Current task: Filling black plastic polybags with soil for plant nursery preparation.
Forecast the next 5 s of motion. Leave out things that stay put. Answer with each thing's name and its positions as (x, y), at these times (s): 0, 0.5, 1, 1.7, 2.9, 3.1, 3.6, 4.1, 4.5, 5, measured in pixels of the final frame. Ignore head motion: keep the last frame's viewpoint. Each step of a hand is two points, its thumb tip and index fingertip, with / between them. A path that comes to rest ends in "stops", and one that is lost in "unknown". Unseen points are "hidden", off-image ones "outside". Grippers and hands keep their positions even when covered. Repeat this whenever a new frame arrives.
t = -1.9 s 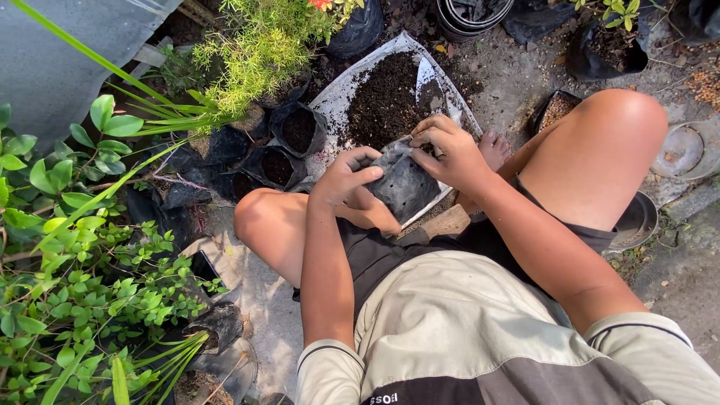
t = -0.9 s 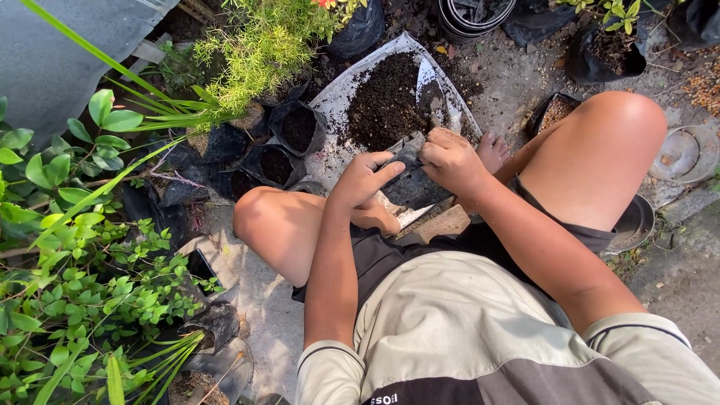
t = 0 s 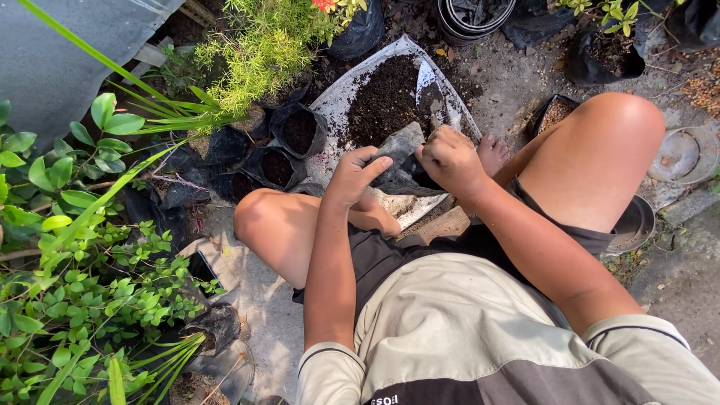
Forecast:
dusty black plastic polybag: (405, 164) (399, 167) (394, 154) (388, 128) (375, 141) (374, 144) (379, 156) (382, 144) (379, 143) (367, 135)
left hand: (390, 161)/(383, 174) (385, 176)/(370, 181) (376, 179)/(370, 180) (390, 168)/(380, 159) (386, 157)/(380, 167) (390, 159)/(380, 169) (360, 142)/(357, 150) (385, 152)/(377, 163) (386, 155)/(378, 168) (390, 164)/(380, 175)
right hand: (416, 144)/(427, 155) (425, 158)/(420, 147) (423, 172)/(421, 160) (415, 131)/(417, 130) (402, 147)/(397, 142) (401, 148)/(397, 141) (392, 161)/(389, 152) (394, 155)/(397, 157) (394, 158)/(397, 148) (401, 150)/(408, 151)

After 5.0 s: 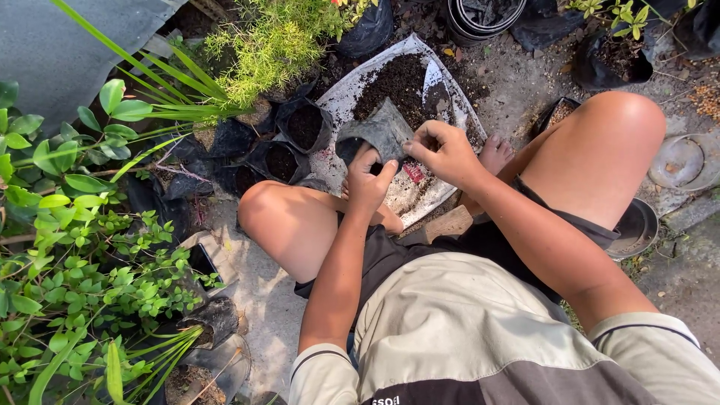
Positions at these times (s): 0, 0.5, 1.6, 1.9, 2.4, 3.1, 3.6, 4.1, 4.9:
dusty black plastic polybag: (377, 133) (408, 197) (412, 171) (404, 152) (412, 141) (389, 133) (379, 139) (404, 121) (408, 125)
left hand: (399, 162)/(388, 173) (389, 186)/(387, 179) (394, 195)/(397, 171) (381, 172)/(383, 174) (391, 163)/(389, 162) (368, 139)/(387, 148) (374, 141)/(395, 151) (388, 137)/(395, 143) (370, 137)/(388, 142)
right hand: (410, 149)/(417, 150) (414, 163)/(400, 144) (428, 189)/(438, 177) (421, 158)/(426, 148) (440, 124)/(449, 122) (421, 139)/(435, 143) (412, 136)/(397, 154) (420, 130)/(420, 147) (412, 131)/(411, 137)

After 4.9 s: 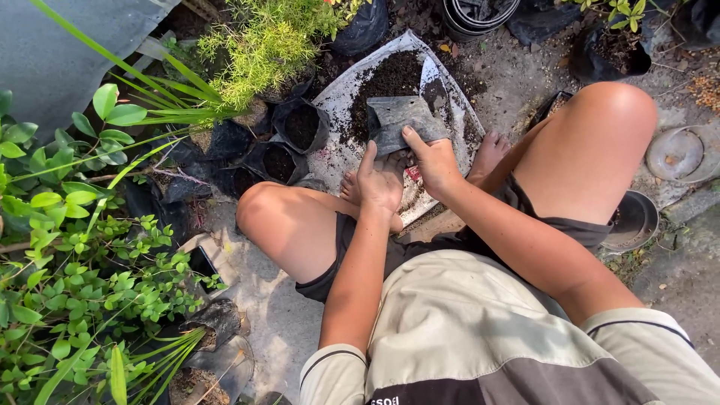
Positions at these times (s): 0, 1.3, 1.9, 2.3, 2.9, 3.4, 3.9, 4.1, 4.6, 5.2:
dusty black plastic polybag: (402, 124) (387, 124) (387, 128) (398, 119) (400, 124) (398, 128) (398, 127) (400, 121) (398, 117) (403, 119)
left hand: (364, 137)/(383, 142) (366, 137)/(379, 135) (370, 138)/(383, 137) (369, 140)/(380, 137) (380, 140)/(392, 139) (377, 138)/(387, 136) (378, 140)/(389, 136) (367, 137)/(378, 134) (385, 137)/(394, 132) (379, 138)/(390, 136)
right hand: (406, 130)/(406, 136) (422, 116)/(408, 127) (417, 117)/(403, 119) (437, 110)/(416, 112) (435, 110)/(421, 120) (439, 110)/(424, 114) (428, 111)/(416, 111) (446, 104)/(427, 107) (430, 112)/(413, 113) (430, 113)/(427, 117)

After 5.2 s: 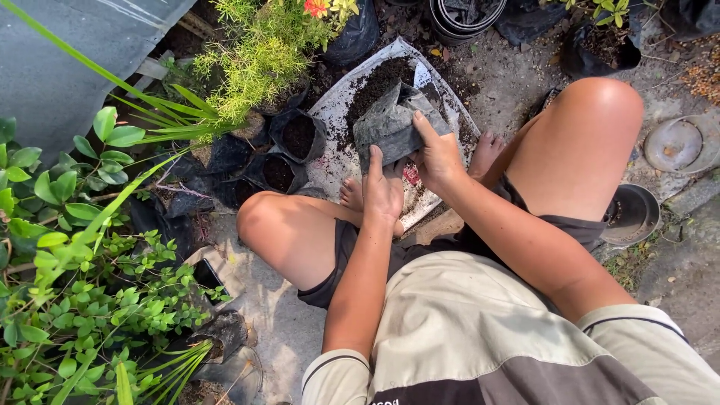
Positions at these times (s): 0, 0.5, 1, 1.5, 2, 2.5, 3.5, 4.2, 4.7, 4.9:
left hand: (371, 144)/(382, 142) (368, 142)/(378, 138) (375, 137)/(387, 138) (360, 140)/(371, 136) (365, 138)/(376, 134) (378, 138)/(396, 135) (373, 140)/(387, 138) (387, 139)/(403, 137) (365, 135)/(380, 134) (360, 137)/(378, 140)
right hand: (419, 117)/(417, 121) (434, 103)/(422, 116) (433, 108)/(423, 124) (443, 103)/(423, 108) (436, 108)/(418, 109) (440, 108)/(416, 111) (439, 108)/(421, 116) (419, 116)/(405, 120) (440, 103)/(414, 111) (435, 105)/(420, 125)

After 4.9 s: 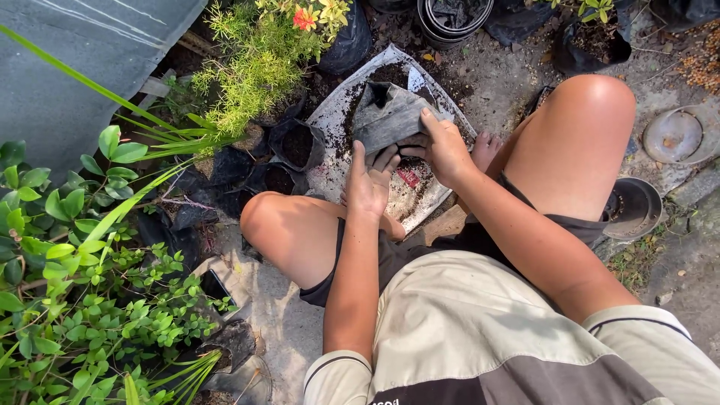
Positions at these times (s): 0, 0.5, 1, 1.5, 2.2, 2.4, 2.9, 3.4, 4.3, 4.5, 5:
dusty black plastic polybag: (391, 117) (405, 141) (406, 148) (410, 158) (410, 161) (402, 167) (403, 172) (393, 171) (383, 175) (384, 176) (377, 168)
left hand: (353, 141)/(372, 143) (347, 139)/(370, 137) (360, 149)/(385, 143) (355, 148)/(392, 142) (363, 155)/(394, 147) (357, 158)/(387, 150) (353, 164)/(370, 176) (346, 168)/(374, 158) (337, 174)/(363, 159) (337, 175)/(365, 162) (330, 178)/(354, 162)
right hand: (425, 107)/(412, 127) (377, 173)/(384, 160) (404, 176)/(386, 177) (409, 197)/(390, 186) (406, 188)/(394, 182) (408, 194)/(400, 191) (407, 199)/(405, 198) (402, 195)/(386, 189) (391, 153)/(382, 126) (382, 168)/(367, 156) (378, 201)/(368, 192)

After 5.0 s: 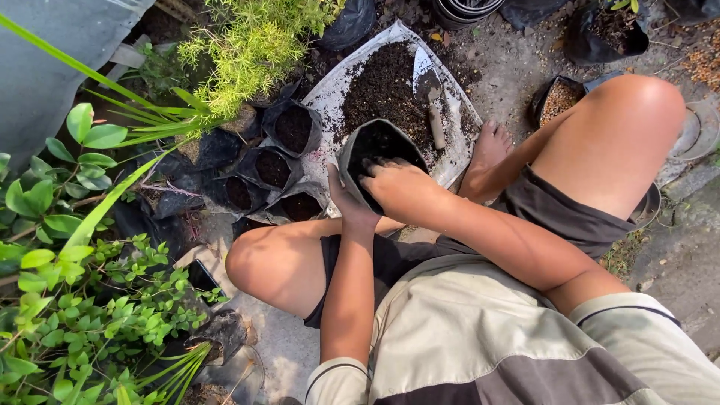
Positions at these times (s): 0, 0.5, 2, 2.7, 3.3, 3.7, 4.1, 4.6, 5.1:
dusty black plastic polybag: (380, 160) (356, 166) (337, 158) (340, 122) (340, 139) (338, 157) (343, 142) (368, 138) (367, 147)
metal garden trowel: (430, 93) (430, 93) (420, 82) (420, 102) (440, 90) (407, 102) (426, 85) (420, 114) (369, 115)
left hand: (328, 167)/(354, 151) (333, 156)/(359, 142) (288, 189)/(304, 185) (295, 102)/(309, 121) (298, 125)/(302, 132) (300, 163)/(313, 143) (300, 148)/(314, 138) (332, 144)/(345, 127) (332, 153)/(345, 137)
right hand: (382, 197)/(371, 187) (380, 155)/(382, 126) (431, 103)/(429, 94) (434, 126)/(436, 119) (441, 118)/(446, 112) (417, 111)/(422, 104) (448, 105)/(450, 95) (470, 123)/(474, 123) (431, 157)/(413, 120)

